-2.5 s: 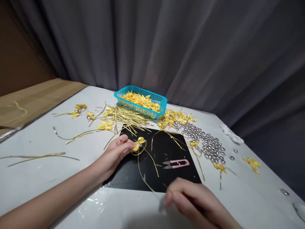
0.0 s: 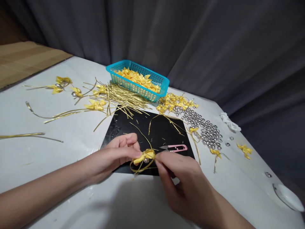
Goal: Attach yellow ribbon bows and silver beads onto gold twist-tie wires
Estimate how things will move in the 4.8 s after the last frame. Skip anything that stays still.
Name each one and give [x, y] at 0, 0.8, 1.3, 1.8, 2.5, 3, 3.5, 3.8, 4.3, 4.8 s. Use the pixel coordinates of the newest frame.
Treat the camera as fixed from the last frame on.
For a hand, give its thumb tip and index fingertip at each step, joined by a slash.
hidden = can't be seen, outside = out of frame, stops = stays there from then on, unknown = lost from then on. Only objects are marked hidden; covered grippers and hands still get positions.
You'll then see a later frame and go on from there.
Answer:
gold twist-tie wire: [139, 170] [137, 168] [137, 169] [137, 169] [132, 166] [131, 167] [134, 168] [132, 169] [128, 169] [129, 170]
left hand: [142, 154]/[127, 150] [141, 155]/[125, 149] [142, 156]/[137, 150] [142, 156]/[139, 152] [145, 158]/[141, 154] [145, 159]/[139, 156] [143, 158]/[137, 156] [143, 158]/[139, 156] [143, 162]/[138, 159] [145, 159]/[141, 154]
right hand: [159, 164]/[161, 179] [157, 164]/[154, 176] [154, 166]/[152, 177] [155, 166]/[153, 176] [154, 168]/[151, 178] [153, 169]/[150, 177] [153, 167]/[149, 177] [153, 167]/[152, 181] [151, 170]/[148, 181] [151, 170]/[150, 182]

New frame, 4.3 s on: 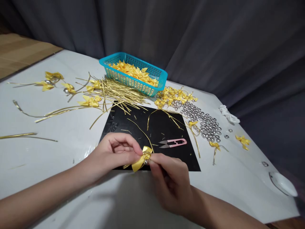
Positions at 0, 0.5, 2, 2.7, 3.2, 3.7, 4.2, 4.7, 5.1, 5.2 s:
yellow ribbon bow with silver bead: [144, 156] [144, 156] [143, 150] stops
gold twist-tie wire: [127, 166] [128, 167] hidden [137, 166] stops
left hand: [141, 158]/[137, 155] [143, 155]/[139, 150] [136, 154]/[139, 155] [139, 149]/[137, 148] [137, 150]/[142, 153] [138, 149]/[137, 147] [139, 150]/[140, 151] [138, 152]/[140, 151] [138, 151]/[138, 149] [139, 152]/[138, 150]
right hand: [150, 165]/[148, 177] [150, 165]/[149, 178] [147, 157]/[136, 157] [148, 157]/[137, 155] [149, 160]/[140, 161] [150, 159]/[142, 165] [150, 160]/[145, 167] stops

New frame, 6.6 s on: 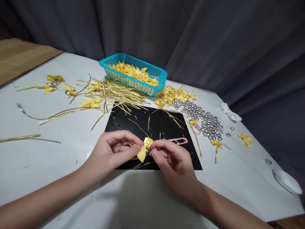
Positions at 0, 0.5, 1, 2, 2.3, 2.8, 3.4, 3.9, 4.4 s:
yellow ribbon bow with silver bead: [145, 148] [147, 150] [139, 132] [135, 131] [137, 134] [144, 139] [145, 140] [135, 135] [133, 133]
gold twist-tie wire: [140, 165] [156, 141] [150, 143] [116, 161] [110, 171] [114, 173] [115, 178] [143, 194] [145, 158]
thin gold wire strand: hidden hidden [147, 158] [166, 132] [176, 142] [173, 146] stops
left hand: [141, 148]/[140, 148] [143, 150]/[142, 148] [135, 133]/[129, 131] [133, 130]/[120, 133] [134, 133]/[121, 136] [140, 137]/[127, 140] [143, 142]/[130, 142] [133, 134]/[131, 135] [145, 141]/[149, 146]
right hand: [151, 150]/[147, 151] [155, 144]/[158, 147] [157, 149]/[157, 153] [234, 115]/[227, 111] [227, 113]/[223, 106] [140, 161]/[143, 158] [114, 176]/[121, 172] [136, 198]/[152, 223] [137, 161]/[152, 183]

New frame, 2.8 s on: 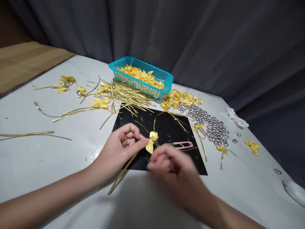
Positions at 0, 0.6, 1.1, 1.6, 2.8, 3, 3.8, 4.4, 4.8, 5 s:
yellow ribbon bow with silver bead: [152, 141] [153, 142] [142, 137] [141, 135] stops
gold twist-tie wire: [123, 172] [123, 177] [149, 195] [152, 160] [160, 146] [157, 145] [157, 149] [158, 159] [156, 155] [154, 155]
left hand: [148, 139]/[135, 141] [150, 144]/[137, 143] [140, 135]/[137, 136] [153, 143]/[155, 148] [148, 147]/[145, 170] [149, 154]/[142, 177] [147, 146]/[154, 144] [144, 145]/[132, 159] [144, 147]/[138, 164] [143, 146]/[140, 161]
right hand: [147, 162]/[149, 159] [122, 175]/[128, 172] [142, 198]/[158, 224] [144, 162]/[158, 184] [157, 152]/[152, 157] [154, 150]/[149, 155] [170, 143]/[163, 146] [163, 144]/[161, 155] [162, 143]/[161, 154] [159, 144]/[160, 151]

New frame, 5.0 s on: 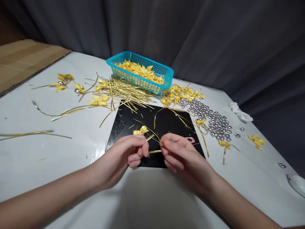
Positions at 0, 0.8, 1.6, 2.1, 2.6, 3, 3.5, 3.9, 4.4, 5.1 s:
yellow ribbon bow with silver bead: [141, 131] [141, 131] [141, 131] [141, 131] [141, 131] [141, 131] [141, 131] [141, 131] [147, 136] [147, 135]
gold twist-tie wire: [155, 151] [153, 154] [154, 152] [153, 154] [154, 153] [153, 154] [152, 155] [158, 142] [148, 159] [148, 146]
left hand: [144, 143]/[140, 158] [149, 155]/[143, 173] [150, 150]/[144, 166] [149, 153]/[141, 170] [150, 152]/[143, 170] [149, 153]/[143, 170] [150, 153]/[142, 169] [138, 130]/[140, 128] [144, 140]/[143, 141] [145, 139]/[145, 142]
right hand: [160, 140]/[160, 148] [149, 155]/[156, 157] [154, 147]/[153, 151] [150, 151]/[152, 155] [152, 151]/[153, 156] [149, 158]/[151, 157] [147, 157]/[152, 157] [158, 141]/[160, 148] [155, 165]/[157, 171] [154, 145]/[152, 150]

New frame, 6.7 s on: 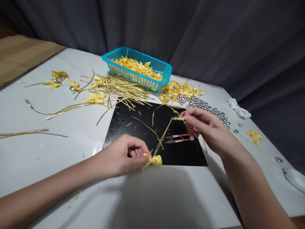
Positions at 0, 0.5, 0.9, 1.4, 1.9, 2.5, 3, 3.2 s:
yellow ribbon bow with silver bead: [153, 161] [150, 147] [147, 151] [147, 150] [148, 147] [151, 149] [150, 151] [150, 154]
gold twist-tie wire: [177, 119] [223, 105] [148, 156] [149, 158] [149, 158] [150, 160] stops
thin gold wire strand: [163, 135] [174, 121] stops
left hand: [149, 162]/[147, 166] [145, 149]/[144, 153] [146, 152]/[146, 156] [148, 153]/[146, 156] [151, 152]/[145, 156] [149, 155]/[146, 156] [152, 156]/[146, 156] [152, 155]/[145, 158]
right hand: [185, 117]/[184, 119] [228, 111]/[225, 110] [150, 150]/[148, 155] [150, 148]/[149, 152] [151, 148]/[149, 151] [150, 150]/[147, 150] [151, 152]/[152, 158] [151, 154]/[151, 159]

